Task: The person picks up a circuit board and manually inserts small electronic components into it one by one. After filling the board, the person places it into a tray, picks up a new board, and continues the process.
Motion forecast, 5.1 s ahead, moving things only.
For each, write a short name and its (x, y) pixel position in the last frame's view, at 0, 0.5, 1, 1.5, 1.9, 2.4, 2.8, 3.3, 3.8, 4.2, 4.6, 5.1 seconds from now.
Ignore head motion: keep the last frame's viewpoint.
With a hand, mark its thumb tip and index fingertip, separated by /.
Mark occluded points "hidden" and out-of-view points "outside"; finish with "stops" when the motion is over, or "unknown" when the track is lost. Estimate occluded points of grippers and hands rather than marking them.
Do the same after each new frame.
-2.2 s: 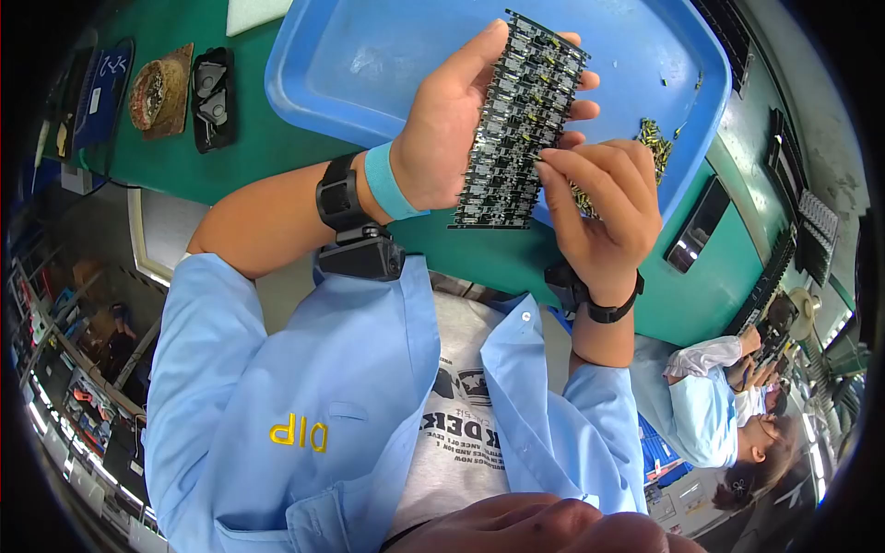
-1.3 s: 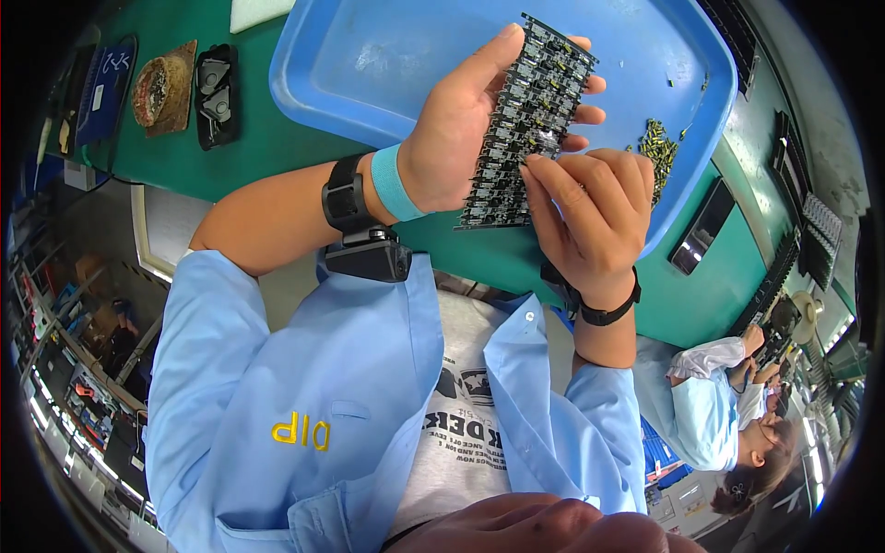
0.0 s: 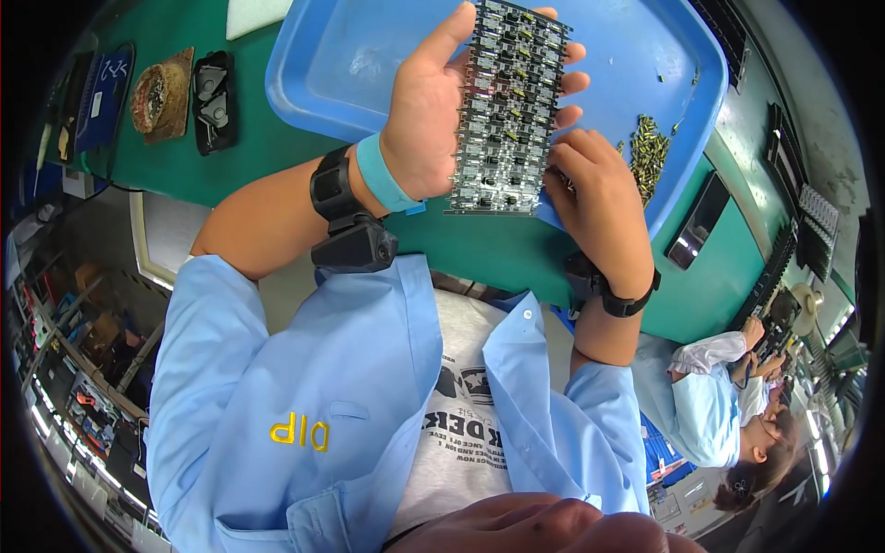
small black and yellow component: hidden hidden hidden (577, 128) (567, 137) (517, 146) (510, 158) (506, 162) hidden hidden hidden hidden
right hand: (552, 179)/(555, 163) (547, 171)/(546, 157) (585, 140)/(590, 130) (583, 148)/(580, 121) (576, 144)/(579, 126) (527, 159)/(533, 144) (520, 165)/(528, 152) (513, 171)/(525, 160) (509, 174)/(520, 153) (519, 182)/(512, 156) (563, 166)/(561, 138) (589, 141)/(591, 121)

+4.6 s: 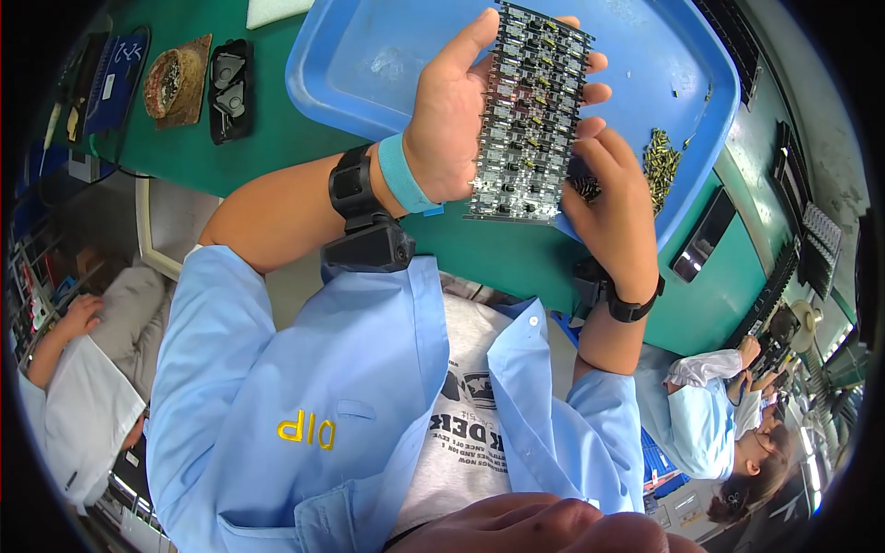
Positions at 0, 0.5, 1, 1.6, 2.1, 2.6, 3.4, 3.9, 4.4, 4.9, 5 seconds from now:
small black and yellow component: hidden (599, 137) (598, 147) (529, 173) (527, 171) (525, 172) hidden hidden hidden hidden hidden
left hand: (485, 16)/(586, 18) (478, 13)/(588, 21) (483, 17)/(584, 24) (484, 16)/(584, 22) (486, 17)/(585, 24) (488, 18)/(584, 25) (517, 27)/(593, 53) (504, 18)/(592, 47) (499, 15)/(589, 39) (483, 7)/(593, 16) (483, 8)/(595, 16)
right hand: (577, 175)/(577, 147) (604, 152)/(607, 133) (599, 156)/(601, 140) (540, 188)/(537, 168) (548, 182)/(540, 166) (548, 188)/(540, 168) (545, 217)/(529, 186) (557, 219)/(534, 186) (573, 218)/(558, 187) (575, 161)/(580, 158) (564, 167)/(575, 161)

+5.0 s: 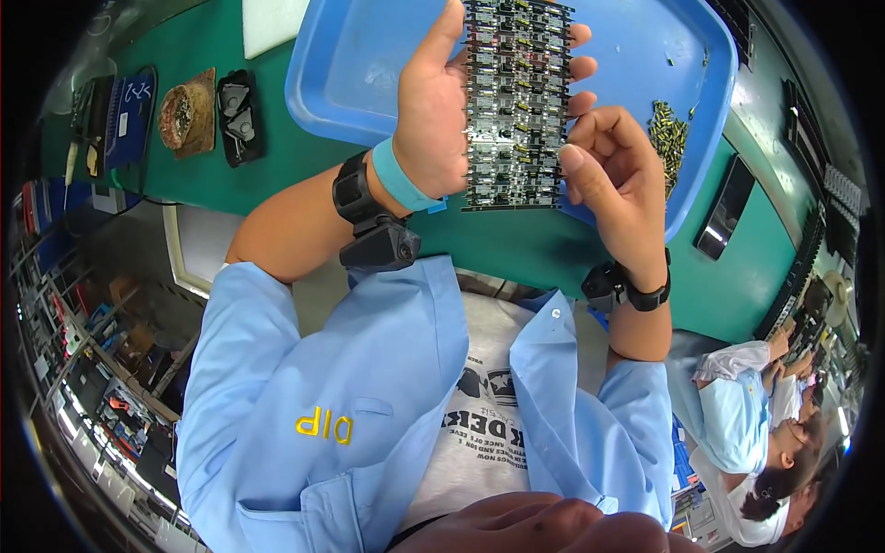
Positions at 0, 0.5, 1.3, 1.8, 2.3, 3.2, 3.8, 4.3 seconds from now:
black circuit board panel: (516, 101) (518, 103) (519, 103) (526, 114) (530, 118) (528, 113) (527, 112) (519, 114)
small black and yellow component: hidden hidden (538, 168) (556, 180) (556, 180) hidden hidden hidden
left hand: (453, 7)/outside (450, 8)/outside (456, 9)/outside (462, 7)/outside outside (476, 1)/(566, 6) (475, 3)/(557, 12) (461, 8)/outside
right hand: (562, 150)/(573, 143) (548, 182)/(542, 160) (544, 172)/(551, 157) (551, 177)/(562, 163) (550, 179)/(565, 163) (542, 185)/(541, 167) (544, 181)/(536, 166) (550, 191)/(533, 164)

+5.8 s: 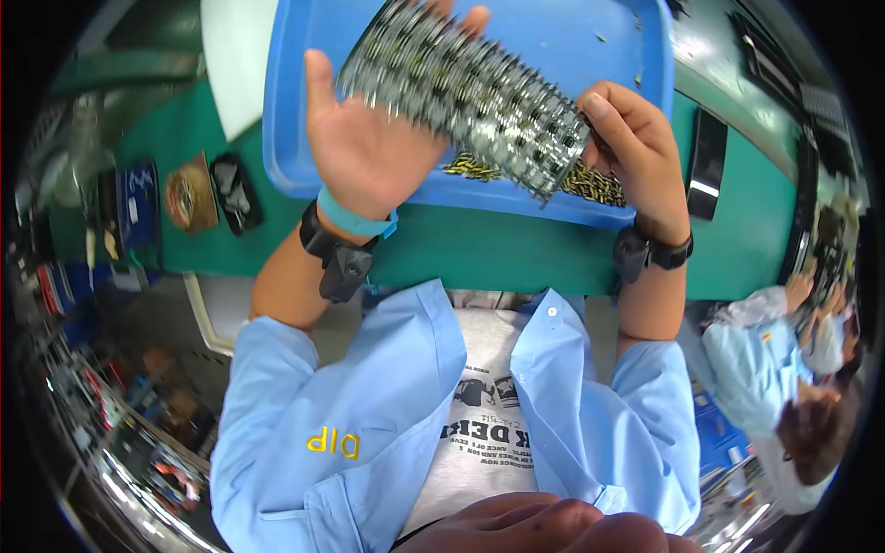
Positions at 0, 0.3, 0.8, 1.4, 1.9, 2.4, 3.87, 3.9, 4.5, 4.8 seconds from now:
black circuit board panel: (467, 100) (475, 126) (451, 74) (449, 85) (466, 93) (469, 95) (479, 118) stops
small black and yellow component: hidden hidden hidden (542, 129) (513, 141) (498, 155) hidden hidden hidden hidden
left hand: (325, 45)/outside (327, 49)/(459, 11) (356, 58)/(481, 34) (373, 61)/(483, 46) (394, 58)/(492, 42) (400, 64)/(494, 44) (405, 64)/(509, 61) (404, 64)/(510, 62) (406, 62)/(514, 66) (403, 65)/(504, 56)
right hand: (589, 96)/(581, 126) (587, 97)/(577, 130) (552, 148)/(564, 155) (554, 137)/(548, 126) (521, 148)/(516, 132) (514, 155)/(503, 143) (530, 175)/(517, 157) (529, 176)/(515, 158) (526, 187)/(507, 170) (521, 202)/(494, 185)

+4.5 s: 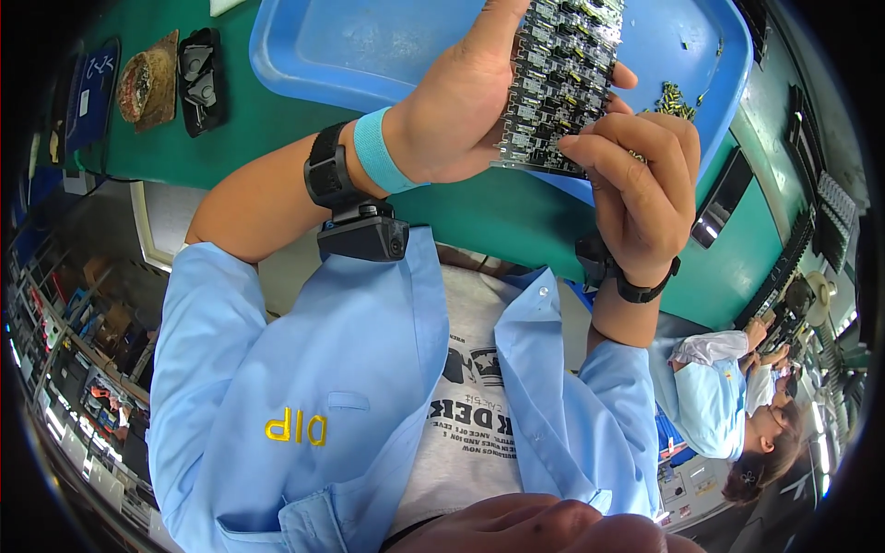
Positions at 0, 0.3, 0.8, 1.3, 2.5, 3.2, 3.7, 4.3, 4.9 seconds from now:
black circuit board panel: (566, 66) (564, 62) (549, 36) (555, 2) (536, 137) (541, 140) (533, 145) (539, 151) (540, 154)
left hand: outside/(629, 33) outside/(620, 18) outside outside (537, 22)/(609, 21) (556, 39)/(616, 38) (547, 45)/(609, 51) (567, 35)/(616, 56) (570, 38)/(616, 61)
right hand: (577, 159)/(574, 136) (565, 173)/(552, 146) (547, 156)/(555, 133) (634, 111)/(608, 126) (590, 151)/(594, 148) (647, 103)/(644, 98) (646, 95)/(642, 74) (636, 88)/(632, 71) (627, 97)/(640, 90)

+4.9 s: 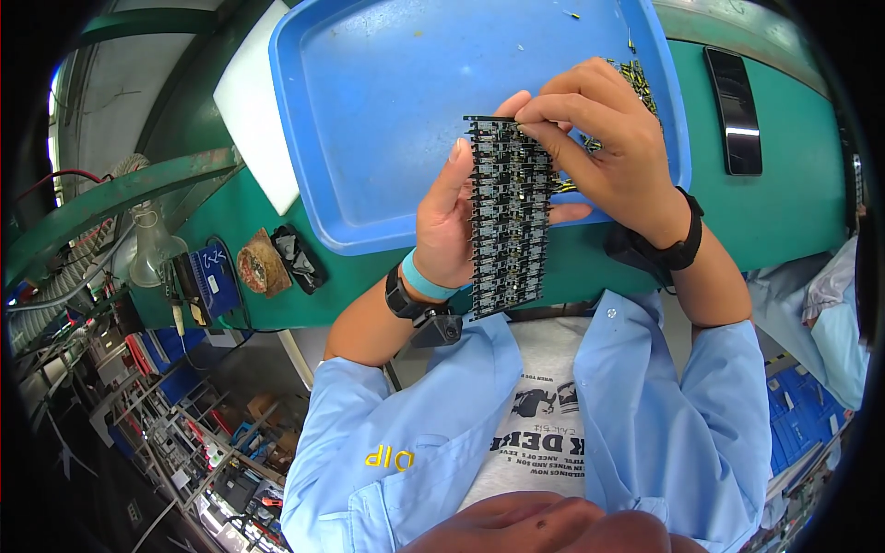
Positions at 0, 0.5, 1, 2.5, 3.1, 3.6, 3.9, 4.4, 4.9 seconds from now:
black circuit board panel: (510, 217) (513, 218) (489, 207) (496, 205) (499, 207) (506, 210) stops
small black and yellow component: hidden hidden hidden (528, 116) (520, 129) (515, 147) (516, 150) hidden hidden
left hand: (458, 131)/(524, 98) (457, 131)/(525, 98) (433, 127)/(509, 90) (441, 127)/(511, 93) (443, 129)/(515, 95) (455, 135)/(524, 103) (459, 136)/(526, 106) (459, 137)/(531, 107) (443, 130)/(520, 95)
right hand: (536, 127)/(532, 116) (531, 136)/(542, 118) (546, 118)/(559, 101) (544, 120)/(534, 112) (537, 134)/(533, 121) (534, 153)/(538, 140) (535, 156)/(540, 143) (532, 153)/(540, 134) (532, 130)/(542, 104)

